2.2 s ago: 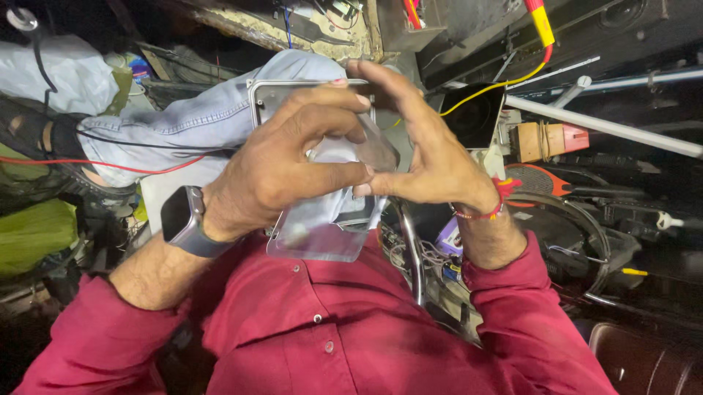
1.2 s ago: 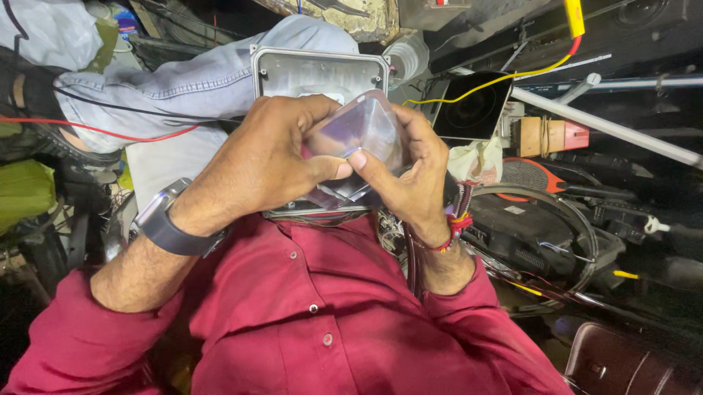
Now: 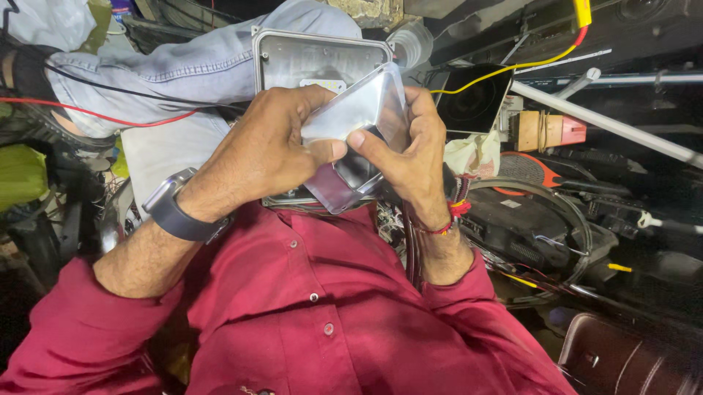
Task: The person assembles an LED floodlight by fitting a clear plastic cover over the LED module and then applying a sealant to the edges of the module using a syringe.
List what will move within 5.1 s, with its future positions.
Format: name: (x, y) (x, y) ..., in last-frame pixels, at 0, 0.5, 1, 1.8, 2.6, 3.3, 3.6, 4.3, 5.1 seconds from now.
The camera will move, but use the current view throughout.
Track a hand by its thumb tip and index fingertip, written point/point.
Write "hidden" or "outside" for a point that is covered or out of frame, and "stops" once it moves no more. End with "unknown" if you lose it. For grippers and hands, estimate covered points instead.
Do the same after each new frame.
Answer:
square silver plastic reflector: (360, 132) (357, 124) (370, 132) (384, 127) (397, 116) (407, 115) (417, 112) (406, 121) (420, 91)
left hand: (337, 149)/(338, 114) (318, 120)/(333, 102) (329, 134)/(331, 120) (343, 143)/(340, 129) (354, 142)/(348, 132) (366, 149)/(368, 131) (376, 159)/(379, 138) (374, 161)/(375, 104) (384, 129)/(383, 112)
right hand: (355, 135)/(383, 89) (353, 162)/(347, 146) (347, 162)/(333, 169) (354, 158)/(351, 163) (381, 145)/(370, 153) (397, 135)/(385, 136) (408, 132)/(398, 129) (442, 132)/(458, 87) (401, 148)/(392, 133)

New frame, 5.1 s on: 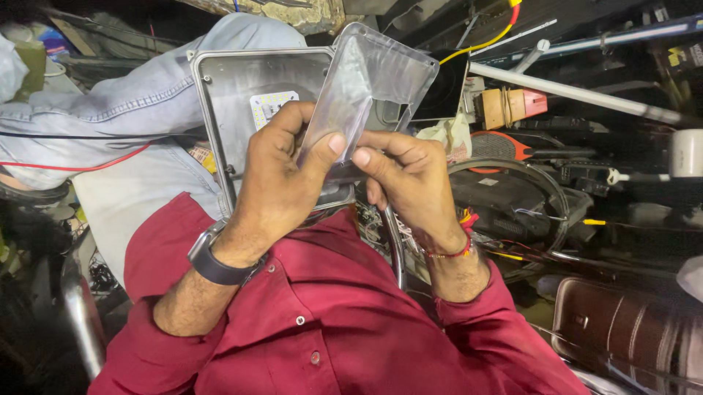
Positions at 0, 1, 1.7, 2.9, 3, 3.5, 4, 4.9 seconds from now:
square silver plastic reflector: (368, 97) (368, 99) (372, 98) (343, 105) (348, 107) (349, 110) (351, 113) (342, 104)
left hand: (338, 139)/(335, 122) (325, 135)/(330, 126) (339, 145)/(331, 138) (310, 122)/(304, 142) (316, 126)/(309, 145) (310, 122)/(308, 140) (319, 128)/(311, 147) (311, 127)/(307, 140)
right hand: (360, 155)/(350, 140) (364, 142)/(353, 133) (356, 144)/(357, 140) (348, 148)/(339, 142) (349, 150)/(340, 144) (350, 159)/(342, 153) (345, 168)/(341, 167) (335, 167)/(335, 161)

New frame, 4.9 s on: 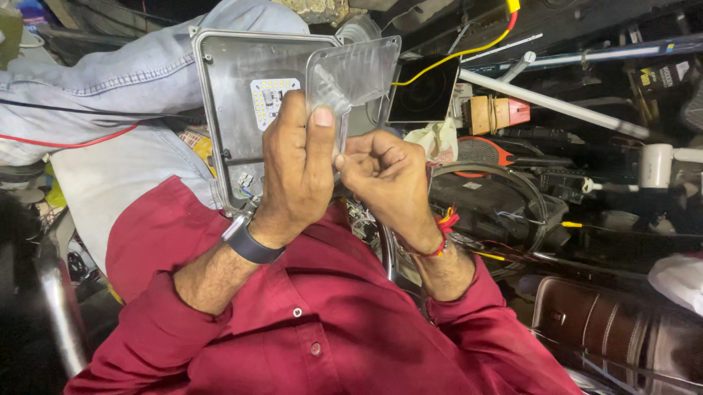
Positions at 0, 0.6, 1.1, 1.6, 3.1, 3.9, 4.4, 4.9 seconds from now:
square silver plastic reflector: (351, 92) (347, 93) (362, 108) (376, 84) (363, 96) (350, 96) (347, 79) (339, 88)
left hand: (323, 111)/(315, 126) (304, 101)/(312, 111) (328, 114)/(319, 114) (347, 108)/(348, 97) (334, 123)/(321, 126) (325, 99)/(308, 113) (329, 110)/(316, 122) (314, 111)/(311, 120)
right hand: (339, 156)/(338, 150) (344, 159)/(332, 147) (367, 173)/(361, 162) (365, 141)/(356, 131) (352, 134)/(347, 136) (352, 124)/(345, 122) (347, 122)/(341, 118) (340, 131)/(335, 129)

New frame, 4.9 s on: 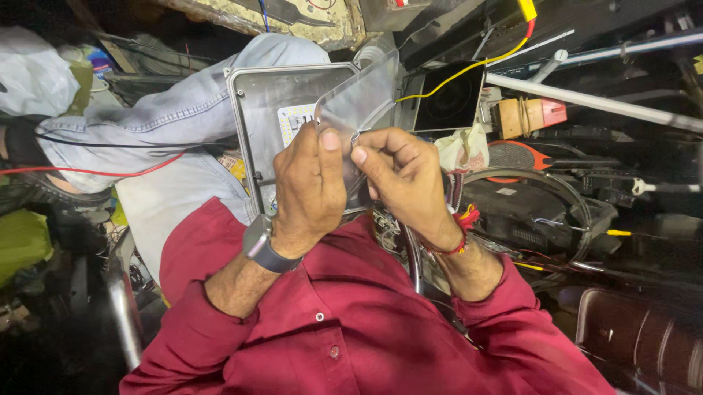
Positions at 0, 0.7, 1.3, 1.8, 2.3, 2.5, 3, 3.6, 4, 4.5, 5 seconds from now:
square silver plastic reflector: (356, 112) (353, 115) (351, 120) (352, 117) (363, 111) (386, 97) (389, 99) (388, 97) (382, 100) (385, 112) (385, 119)
left hand: (332, 136)/(331, 143) (316, 131)/(321, 141) (305, 131)/(312, 147) (313, 134)/(319, 141) (334, 122)/(330, 124) (358, 148)/(350, 138) (351, 141)/(348, 129) (359, 142)/(350, 133) (347, 143)/(349, 131) (357, 135)/(343, 129) (359, 144)/(350, 138)
right hand: (359, 151)/(354, 149) (356, 162)/(353, 156) (358, 172)/(348, 157) (350, 172)/(352, 170) (372, 165)/(364, 152) (376, 146)/(372, 139) (374, 155)/(364, 146) (369, 154)/(370, 152) (380, 144)/(370, 146) (373, 158)/(369, 156) (385, 150)/(380, 146)

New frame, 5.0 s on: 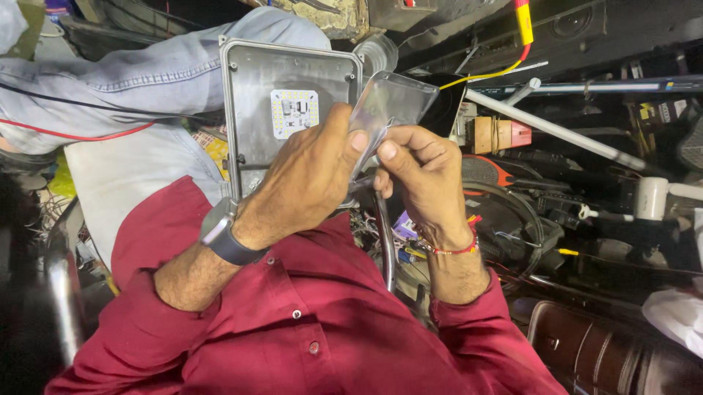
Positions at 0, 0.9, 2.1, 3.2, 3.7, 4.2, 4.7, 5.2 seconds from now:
square silver plastic reflector: (388, 115) (364, 114) (345, 118) (328, 107) (347, 113) (362, 115) (361, 115) (373, 112)
left hand: (361, 137)/(350, 129) (336, 125)/(332, 129) (312, 121)/(311, 119) (272, 102)/(288, 81) (295, 76)/(301, 93) (322, 113)/(324, 104) (321, 55)/(337, 67) (330, 104)/(327, 134)
right hand: (382, 147)/(376, 142) (362, 149)/(352, 146) (344, 168)/(337, 162) (379, 174)/(388, 137) (355, 169)/(354, 155) (393, 147)/(390, 134) (368, 167)/(364, 156) (356, 163)/(354, 150)

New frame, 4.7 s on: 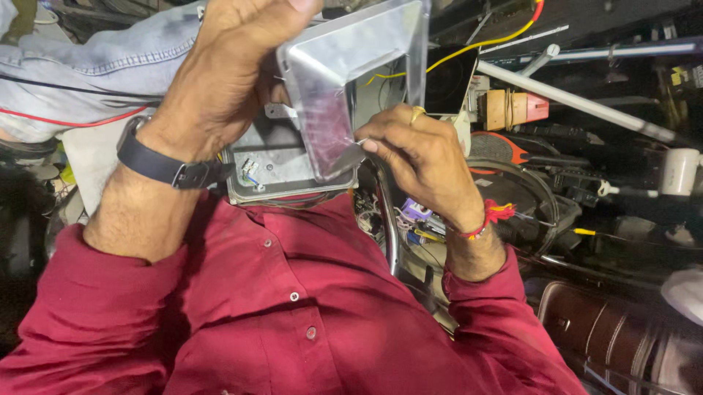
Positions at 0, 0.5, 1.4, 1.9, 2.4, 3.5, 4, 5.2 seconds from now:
square silver plastic reflector: (354, 86) (368, 83) (302, 93) (289, 87) (288, 89) (291, 88) (288, 86) (282, 90)
left hand: (303, 17)/(324, 31) (318, 75)/(319, 110) (229, 94)/(223, 77) (240, 97)/(216, 100) (234, 101)/(211, 82) (272, 92)/(263, 88) (272, 93)/(259, 93) (251, 105)/(252, 75)
right hand: (365, 144)/(360, 132) (353, 141)/(350, 127) (360, 118)/(372, 96) (345, 105)/(360, 84) (339, 108)/(352, 86) (303, 114)/(307, 102) (301, 113)/(304, 101) (307, 112)/(310, 90)

